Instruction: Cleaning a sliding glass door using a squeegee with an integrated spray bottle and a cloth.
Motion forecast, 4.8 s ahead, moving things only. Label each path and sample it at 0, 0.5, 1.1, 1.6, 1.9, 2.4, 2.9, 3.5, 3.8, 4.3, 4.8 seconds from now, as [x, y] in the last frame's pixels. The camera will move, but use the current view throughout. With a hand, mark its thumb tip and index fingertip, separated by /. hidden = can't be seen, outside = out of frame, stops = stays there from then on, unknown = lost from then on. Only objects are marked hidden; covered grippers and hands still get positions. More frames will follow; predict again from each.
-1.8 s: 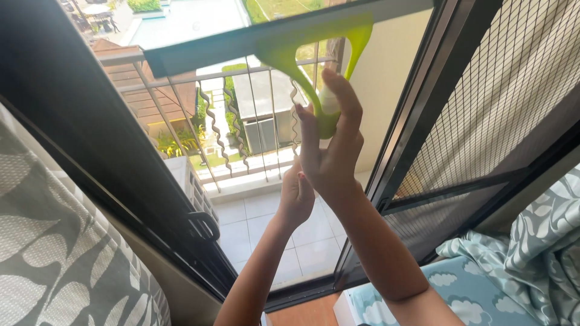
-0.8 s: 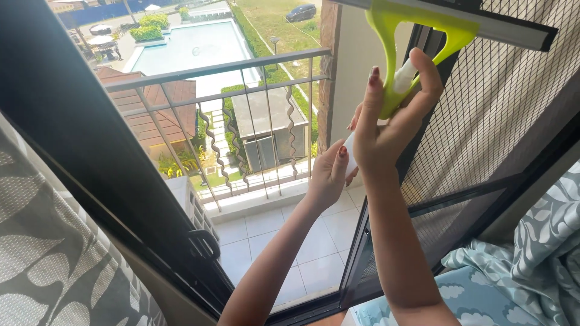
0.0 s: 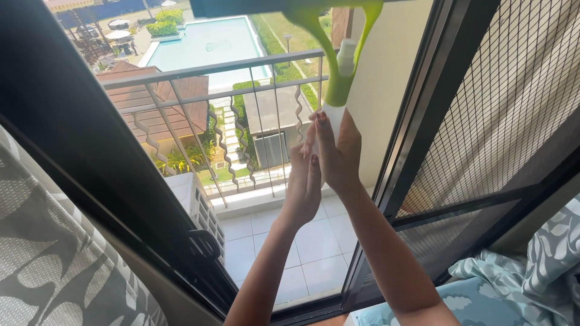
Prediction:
green and white spray squeegee: [336, 95] [326, 26] [327, 47] [332, 98] [334, 125] [335, 162] [328, 189] [324, 246] [336, 264] [363, 274] [356, 279]
purple cloth: hidden hidden hidden hidden [407, 304] [407, 304] [407, 304] [407, 304] [407, 304] [430, 268] [442, 172]
left hand: [313, 159]/[309, 130] [295, 154]/[274, 140] [299, 159]/[304, 135] [323, 185]/[339, 193] [326, 203]/[341, 210] [329, 228]/[343, 233] [330, 253]/[343, 255] [334, 253]/[334, 245] [340, 265]/[347, 268] [365, 276]/[373, 285] [359, 280]/[366, 288]
right hand: [325, 114]/[315, 114] outside/[317, 20] [317, 60]/[313, 74] [322, 110]/[317, 112] [326, 136]/[321, 140] [328, 172]/[324, 182] [322, 199]/[323, 208] [331, 282]/[334, 256] [377, 289]/[374, 280] [408, 320]/[405, 299] [405, 243]/[404, 235]

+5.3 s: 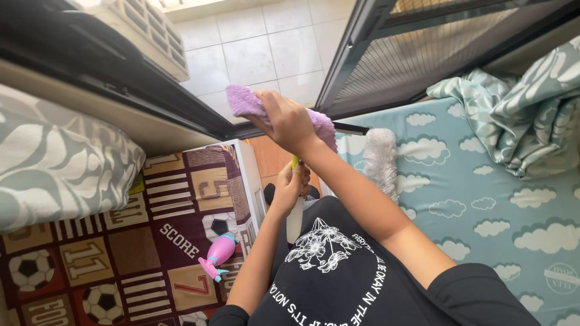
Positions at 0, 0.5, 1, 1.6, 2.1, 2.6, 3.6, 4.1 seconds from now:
green and white spray squeegee: [295, 163] [291, 155] [287, 154] [263, 143] [289, 136] [300, 129] [258, 115] [205, 4]
purple cloth: [272, 110] [230, 118] [283, 119] [391, 110] [384, 155] [357, 214] stops
left hand: [299, 162]/[305, 172] [291, 161]/[300, 172] [285, 160]/[295, 170] [265, 148]/[277, 154] [285, 137]/[297, 145] [299, 132]/[313, 134] [269, 134]/[238, 107] [243, 127]/[252, 110]
right hand: [247, 118]/[258, 93] [263, 114]/[272, 95] [305, 118]/[319, 101] [396, 112]/[408, 104] [378, 158]/[395, 149] [353, 165]/[359, 156] [239, 115]/[253, 69] outside

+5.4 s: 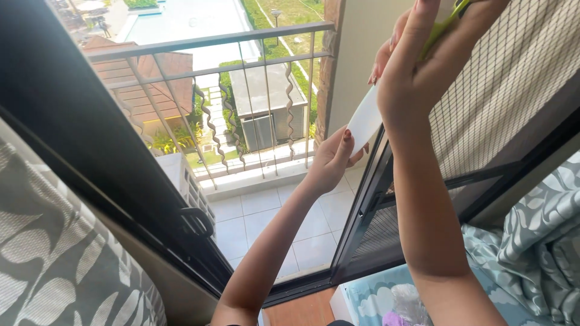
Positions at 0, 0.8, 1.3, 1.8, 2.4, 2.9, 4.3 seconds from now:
green and white spray squeegee: [426, 38] outside outside outside outside [373, 27] [341, 119]
left hand: [346, 136]/[367, 135] [324, 105]/[332, 91] [287, 98]/[280, 76] [280, 115]/[266, 93] [292, 125]/[277, 106] [304, 138]/[298, 119] [331, 193]/[329, 169]
right hand: [421, 14]/outside [336, 24]/outside outside outside [370, 15]/[380, 17] [359, 50]/[368, 51] [331, 136]/[338, 137]

